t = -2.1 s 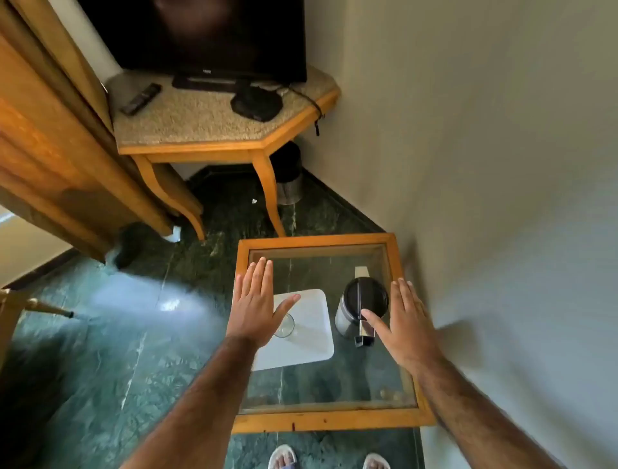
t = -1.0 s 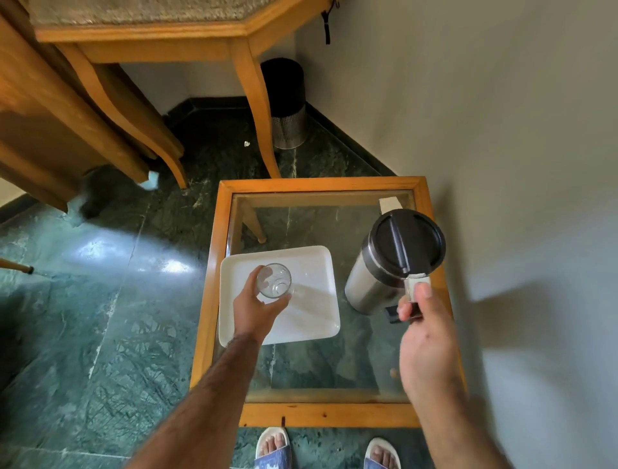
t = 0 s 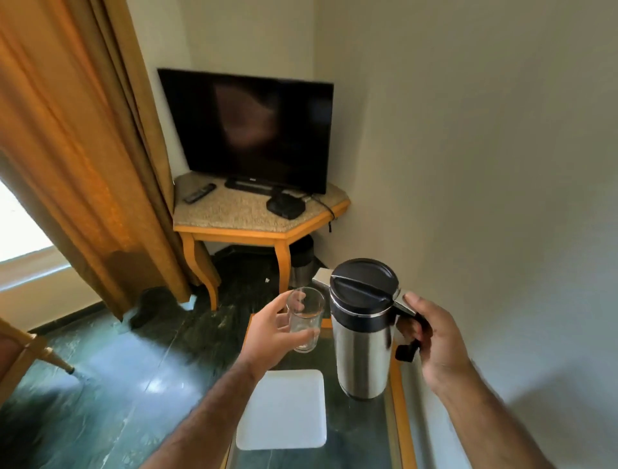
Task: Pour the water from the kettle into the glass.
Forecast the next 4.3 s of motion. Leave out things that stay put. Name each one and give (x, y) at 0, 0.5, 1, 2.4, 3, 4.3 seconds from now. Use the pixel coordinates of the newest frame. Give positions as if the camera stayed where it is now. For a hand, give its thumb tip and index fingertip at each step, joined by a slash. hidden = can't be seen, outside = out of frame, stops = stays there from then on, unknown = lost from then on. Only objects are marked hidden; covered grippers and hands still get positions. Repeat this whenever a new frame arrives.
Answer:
steel kettle with black lid: (363, 329) (401, 299) (420, 273) (404, 242) (396, 231) (386, 219)
clear drinking glass: (304, 319) (282, 298) (264, 298) (249, 311) (242, 302) (242, 297)
left hand: (317, 333)/(305, 299) (304, 314)/(282, 264) (296, 309)/(275, 254) (284, 314)/(260, 261) (281, 308)/(254, 254) (277, 300)/(251, 251)
right hand: (409, 299)/(425, 328) (399, 196)/(452, 222) (350, 148)/(414, 164) (265, 151)/(328, 149) (253, 145)/(313, 155) (248, 143)/(311, 142)

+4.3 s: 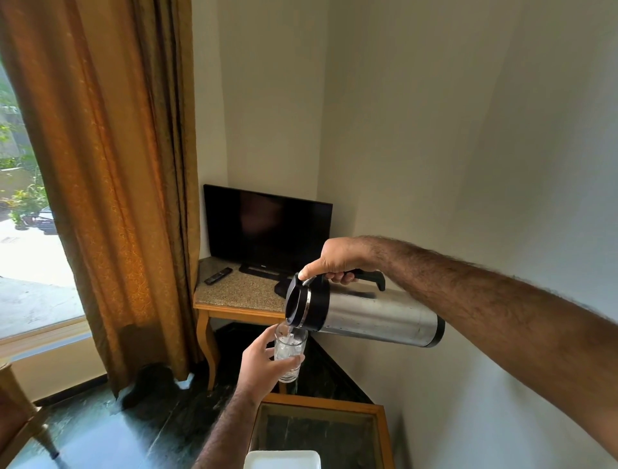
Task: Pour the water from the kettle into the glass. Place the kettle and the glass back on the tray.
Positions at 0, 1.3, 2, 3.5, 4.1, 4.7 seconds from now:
steel kettle with black lid: (364, 313) (363, 311) (361, 318) (356, 353) (360, 399) (355, 433)
clear drinking glass: (290, 353) (292, 353) (290, 351) (285, 352) (293, 411) (291, 463)
left hand: (303, 359)/(289, 327) (305, 360)/(290, 328) (304, 358)/(288, 328) (299, 363)/(280, 339) (305, 423)/(288, 402) outside/(289, 453)
right hand: (301, 274)/(330, 276) (301, 272)/(329, 277) (305, 272)/(335, 276) (380, 330)/(375, 337) (381, 400)/(374, 403) (375, 454)/(366, 458)

